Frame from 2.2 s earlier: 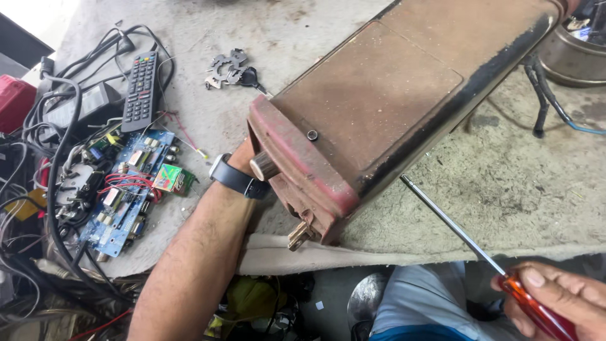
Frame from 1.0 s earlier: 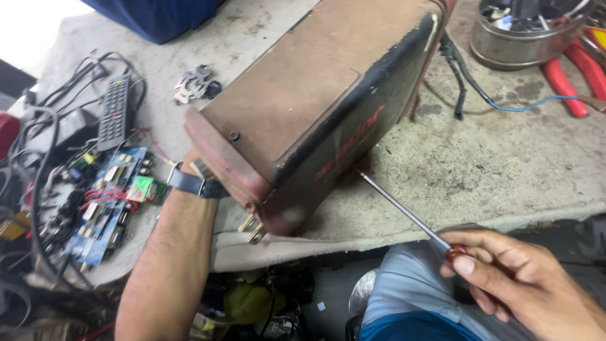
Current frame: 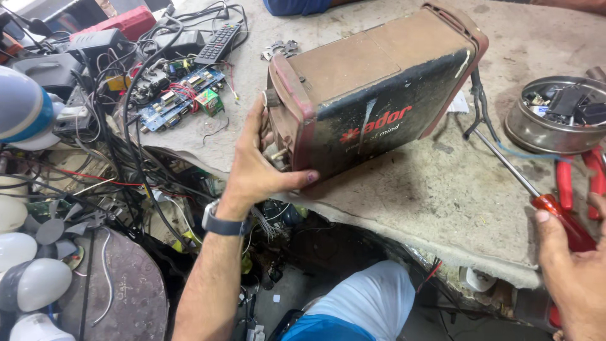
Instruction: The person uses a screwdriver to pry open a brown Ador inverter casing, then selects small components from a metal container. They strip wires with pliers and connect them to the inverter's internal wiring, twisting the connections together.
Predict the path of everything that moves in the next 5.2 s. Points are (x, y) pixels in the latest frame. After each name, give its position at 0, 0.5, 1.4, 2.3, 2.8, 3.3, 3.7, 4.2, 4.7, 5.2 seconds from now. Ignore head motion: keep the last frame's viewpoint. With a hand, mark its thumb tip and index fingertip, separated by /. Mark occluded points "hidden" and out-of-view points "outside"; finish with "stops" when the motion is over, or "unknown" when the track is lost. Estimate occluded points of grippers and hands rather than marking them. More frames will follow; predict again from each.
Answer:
brown Ador inverter: (369, 99) (390, 95) (392, 95) (377, 97) (363, 88) (342, 56) stops
long red-handled screwdriver: (540, 199) (539, 201) (559, 199) stops
inverter power cable with loose wires: (479, 104) (477, 73) (482, 76) (482, 76) (490, 80) (462, 90) (462, 90) (446, 104) (445, 103) (458, 91)
left hand: (314, 176)/(263, 93) (337, 171)/(301, 145) (341, 187)/(320, 188) (336, 200)/(315, 182) (348, 167)/(279, 76) (325, 106)/(313, 72) (440, 126)/(419, 128) (426, 143)/(413, 149) (446, 203)/(428, 208) (400, 133)/(374, 138)
right hand: (542, 214)/(588, 198) (536, 213)/(587, 200) (544, 220)/(582, 205) (535, 225)/(576, 214) (537, 232)/(582, 209) (537, 230)/(593, 211) (539, 228)/(587, 210) (458, 88)/(443, 106) (448, 83)/(443, 92) (446, 102)/(438, 86)

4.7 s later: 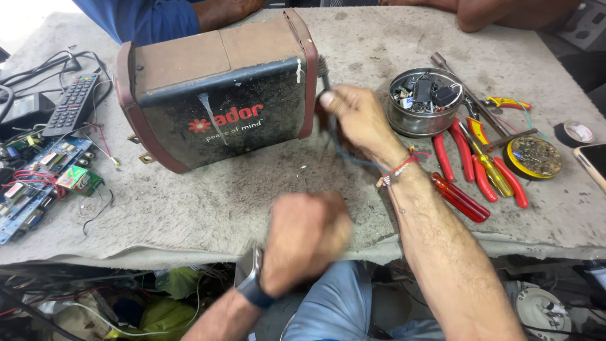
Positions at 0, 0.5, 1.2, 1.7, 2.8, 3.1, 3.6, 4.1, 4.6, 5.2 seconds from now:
strip of black electrical tape: hidden (311, 140) (333, 158) (328, 124) (329, 174) (320, 176) (319, 194) (313, 214) (209, 278) hidden
left hand: (358, 212)/(345, 220) (300, 155)/(280, 164) (340, 162)/(323, 174) (324, 125)/(327, 125) (300, 179)/(314, 194) (289, 205)/(302, 222) (288, 252)/(302, 272) (283, 288)/(293, 311) (217, 301)/(209, 293) (251, 212)/(232, 185)
right hand: (329, 93)/(328, 101) (331, 116)/(320, 101) (326, 109)/(317, 103) (330, 109)/(323, 98) (318, 112)/(313, 105) (314, 113)/(309, 107) (315, 113)/(310, 105) (317, 112)/(310, 105) (332, 105)/(324, 99) (330, 118)/(326, 101)

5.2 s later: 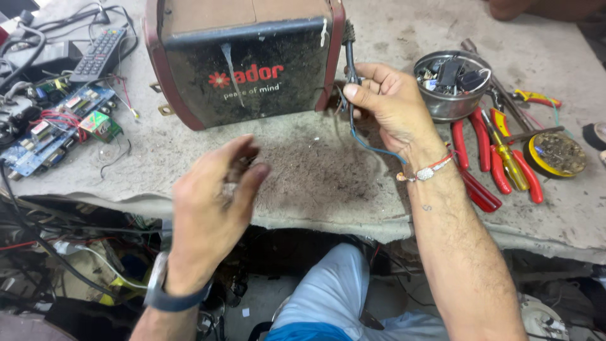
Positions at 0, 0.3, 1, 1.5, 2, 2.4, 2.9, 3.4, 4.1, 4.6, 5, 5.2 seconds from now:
red and yellow wire stripper: (518, 99) (518, 99) (518, 99) (518, 99) (518, 99) (518, 99) (518, 99) (518, 99) (518, 99) (519, 95) (558, 59) outside
inverter power cable with loose wires: (351, 90) (352, 85) (348, 89) (348, 89) (357, 85) (355, 83) (355, 83) (355, 83) (355, 83) (357, 85) (374, 84) (368, 93)
left hand: (261, 171)/(246, 140) (330, 89)/(347, 105) (349, 105)/(343, 115) (376, 147)/(362, 155) (245, 228)/(237, 219) (211, 261)/(205, 263) unknown
right hand: (349, 91)/(347, 75) (356, 88)/(351, 72) (349, 82)/(338, 85) (350, 68)/(343, 77) (353, 88)/(351, 68) (379, 77)/(387, 57) (527, 138)/(535, 126) (535, 149)/(545, 151) (492, 106)/(521, 109) (501, 98)/(529, 98) (592, 78)/(592, 82) outside

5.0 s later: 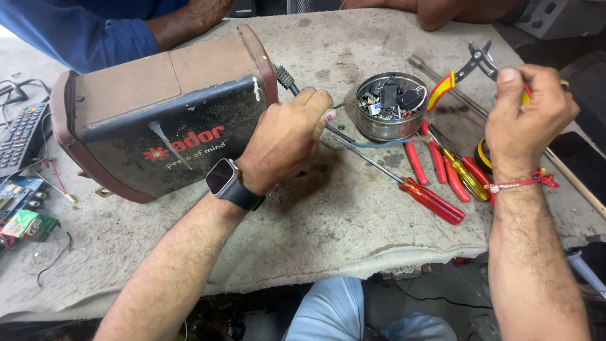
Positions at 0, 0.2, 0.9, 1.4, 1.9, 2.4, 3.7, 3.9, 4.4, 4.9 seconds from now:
red and yellow wire stripper: (478, 71) (539, 39) (362, 195) (381, 165) (337, 153) (335, 150) (326, 151) (327, 147) (331, 151) (335, 159)
inverter power cable with loose wires: (320, 118) (317, 126) (313, 125) (315, 129) (315, 130) (315, 129) (311, 130) stops
left hand: (330, 114)/(323, 113) (325, 122)/(319, 121) (313, 131)/(318, 120) (324, 121)/(327, 115) (326, 119)/(329, 110) (327, 121)/(332, 110) (351, 151)/(309, 140) (351, 150)/(312, 139) (332, 130)/(321, 131) (326, 131)/(329, 125)
right hand: (511, 82)/(512, 84) (586, 80)/(562, 88) (356, 247)/(422, 178) (391, 188)/(410, 128) (358, 184)/(366, 124) (350, 185)/(359, 125) (344, 195)/(340, 149) (344, 193)/(341, 148) (341, 189)/(336, 148) (340, 195)/(338, 163)

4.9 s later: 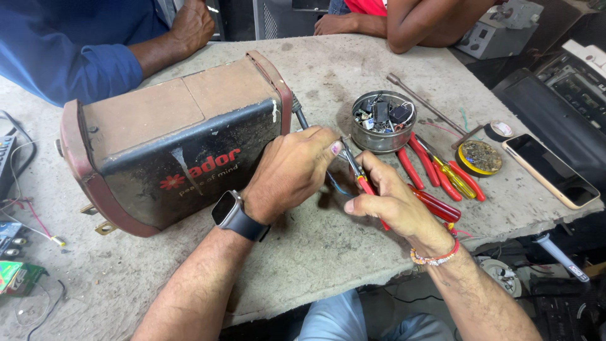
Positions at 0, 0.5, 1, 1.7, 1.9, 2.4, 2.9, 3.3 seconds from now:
red and yellow wire stripper: (358, 173) (358, 173) (366, 172) (361, 175) (363, 174) (361, 174) (416, 156) (366, 179)
inverter power cable with loose wires: (314, 150) (319, 150) (321, 147) (318, 151) (318, 151) (321, 152) (332, 162) (321, 146)
left hand: (337, 148)/(337, 142) (360, 180)/(336, 144) (366, 178)/(332, 149) (358, 179)/(329, 147) (360, 185)/(327, 150) (361, 180)/(324, 154) (374, 172)/(332, 152) (356, 186)/(331, 151)
right hand: (352, 207)/(343, 177) (359, 206)/(345, 181) (367, 203)/(354, 181) (355, 199)/(351, 182) (357, 200)/(348, 184) (358, 204)/(359, 186) (405, 165)/(407, 152) (358, 208)/(356, 180)

